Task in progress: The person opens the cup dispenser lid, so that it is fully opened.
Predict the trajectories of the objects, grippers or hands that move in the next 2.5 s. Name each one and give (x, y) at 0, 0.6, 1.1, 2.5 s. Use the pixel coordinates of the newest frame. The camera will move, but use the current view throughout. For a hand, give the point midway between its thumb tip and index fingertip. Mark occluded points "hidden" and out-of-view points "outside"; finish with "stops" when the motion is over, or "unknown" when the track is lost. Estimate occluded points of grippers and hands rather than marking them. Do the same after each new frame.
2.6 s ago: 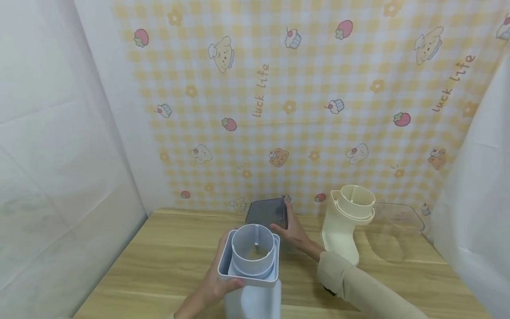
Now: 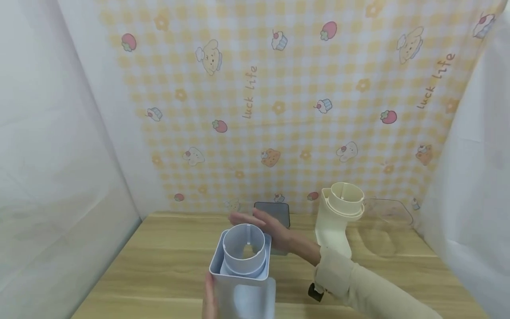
light blue plastic dispenser base: (243, 270) (233, 276) (223, 271) (206, 214)
right hand: (238, 214) (234, 229) unknown

